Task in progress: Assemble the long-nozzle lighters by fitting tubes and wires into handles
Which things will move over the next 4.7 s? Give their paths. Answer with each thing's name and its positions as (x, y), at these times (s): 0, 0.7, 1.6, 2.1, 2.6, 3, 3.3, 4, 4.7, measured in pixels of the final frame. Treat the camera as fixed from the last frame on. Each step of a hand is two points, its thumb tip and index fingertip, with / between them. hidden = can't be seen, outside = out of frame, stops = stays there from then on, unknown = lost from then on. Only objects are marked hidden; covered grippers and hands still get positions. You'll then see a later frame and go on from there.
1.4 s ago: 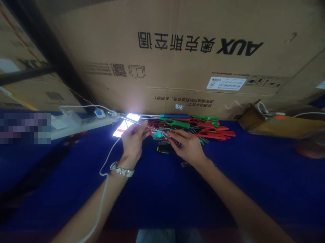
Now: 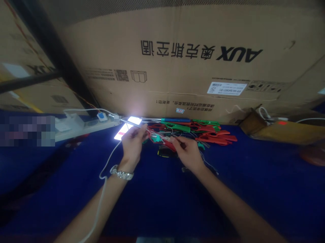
left hand: (149, 125)/(145, 130) (148, 125)/(144, 130) (154, 126)/(150, 130) (150, 124)/(148, 126) (151, 124)/(149, 125) (152, 124)/(150, 124) (154, 126)/(151, 126) (154, 125)/(153, 128) (156, 126)/(155, 127)
right hand: (170, 139)/(168, 143) (171, 144)/(170, 140) (163, 145)/(166, 141) (165, 144)/(166, 137) (167, 142)/(174, 140) (165, 144)/(163, 141) (166, 144)/(162, 138) stops

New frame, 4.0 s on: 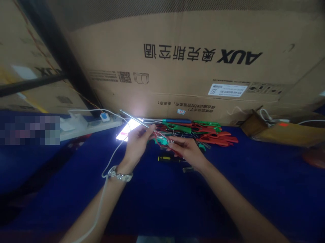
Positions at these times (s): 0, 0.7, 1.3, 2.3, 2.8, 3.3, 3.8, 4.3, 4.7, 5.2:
left hand: (156, 126)/(154, 128) (158, 126)/(156, 127) (152, 123)/(150, 125) (154, 126)/(152, 124) (149, 123)/(148, 121) (153, 119)/(152, 118) (153, 121)/(152, 119) (149, 122)/(149, 119) (153, 123)/(153, 122) (150, 123)/(150, 126)
right hand: (167, 144)/(164, 137) (167, 145)/(165, 139) (171, 146)/(170, 144) (171, 148)/(166, 141) (170, 141)/(166, 132) (169, 139)/(166, 131) (168, 142)/(167, 134) (169, 140)/(167, 137) (170, 142)/(170, 140) (168, 143)/(168, 141)

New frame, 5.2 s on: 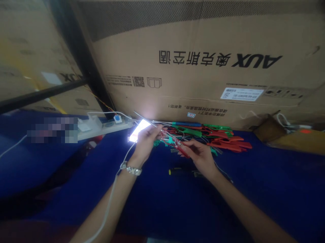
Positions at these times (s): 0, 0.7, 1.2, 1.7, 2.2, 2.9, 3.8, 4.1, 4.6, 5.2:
red lighter body with long metal nozzle and wires: (165, 134) (165, 134) (169, 135) (169, 135) (170, 135) (170, 137) (172, 138) (172, 137) (173, 134) (173, 138)
left hand: (163, 126)/(163, 128) (166, 128)/(163, 130) (172, 131)/(169, 132) (172, 131)/(169, 130) (173, 131)/(170, 133) (171, 130)/(169, 131) (172, 130)/(171, 133) (173, 130)/(172, 132) (177, 128)/(175, 132) (175, 133)/(174, 136)
right hand: (182, 146)/(180, 145) (180, 148)/(179, 140) (180, 142)/(177, 143) (179, 142)/(178, 144) (179, 142)/(180, 145) (179, 141)/(182, 145) (180, 146)/(179, 141) (181, 145)/(177, 139) (183, 144)/(176, 144) (183, 146)/(176, 142)

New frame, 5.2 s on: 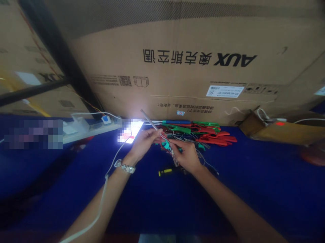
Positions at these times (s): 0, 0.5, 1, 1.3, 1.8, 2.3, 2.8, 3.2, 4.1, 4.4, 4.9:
red lighter body with long metal nozzle and wires: (161, 136) (162, 136) (157, 134) (156, 134) stops
left hand: (163, 131)/(163, 134) (161, 128)/(161, 135) (153, 127)/(155, 131) (153, 127)/(155, 131) (152, 127)/(155, 131) (151, 126)/(154, 132) (150, 126)/(153, 130) (151, 126)/(153, 130) (150, 126)/(152, 129) stops
right hand: (171, 144)/(164, 140) (171, 141)/(166, 137) (169, 148)/(166, 143) (172, 146)/(171, 145) (172, 147)/(173, 144) (174, 146)/(172, 140) (173, 138)/(171, 141) (172, 142)/(172, 143) (174, 145)/(173, 147) (172, 146)/(169, 144) (171, 145)/(169, 144)

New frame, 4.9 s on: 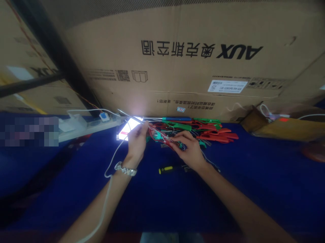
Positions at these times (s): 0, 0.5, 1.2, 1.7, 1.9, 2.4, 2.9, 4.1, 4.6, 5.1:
left hand: (149, 122)/(151, 125) (150, 120)/(152, 124) (152, 122)/(155, 126) (153, 123)/(154, 130) (154, 125)/(154, 131) (154, 124)/(155, 129) (152, 122)/(155, 126) (152, 124)/(151, 129) (156, 128)/(157, 132) (155, 125)/(153, 132)
right hand: (172, 143)/(169, 141) (169, 144)/(173, 138) (169, 140)/(166, 141) (169, 141)/(166, 143) (169, 142)/(165, 144) (168, 142)/(164, 145) (168, 141)/(165, 145) (166, 143)/(163, 148) (168, 143)/(164, 146) (165, 143)/(164, 143)

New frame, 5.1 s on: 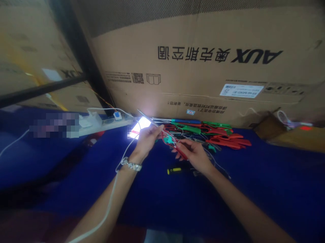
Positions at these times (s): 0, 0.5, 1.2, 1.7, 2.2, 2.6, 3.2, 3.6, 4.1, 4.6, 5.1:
red lighter body with long metal nozzle and wires: (165, 134) (153, 130) (157, 130) (157, 128) (159, 137) (163, 138) (159, 133) (161, 132) (164, 133) stops
red lighter handle half shell: hidden hidden hidden hidden hidden hidden (170, 118) (184, 115) (178, 134) (176, 138) (180, 130)
left hand: (166, 126)/(163, 133) (154, 120)/(152, 127) (156, 122)/(154, 127) (154, 119)/(152, 125) (159, 129)/(157, 133) (163, 129)/(161, 134) (158, 124)/(156, 130) (158, 123)/(157, 130) (164, 126)/(162, 133) stops
right hand: (175, 144)/(173, 144) (180, 140)/(181, 140) (192, 142)/(188, 142) (187, 145)/(186, 144) (187, 142)/(184, 142) (175, 129)/(174, 130) (169, 120)/(168, 120) (184, 116)/(178, 111) (176, 141)/(176, 132) (173, 144)/(173, 132) (183, 131)/(180, 134)

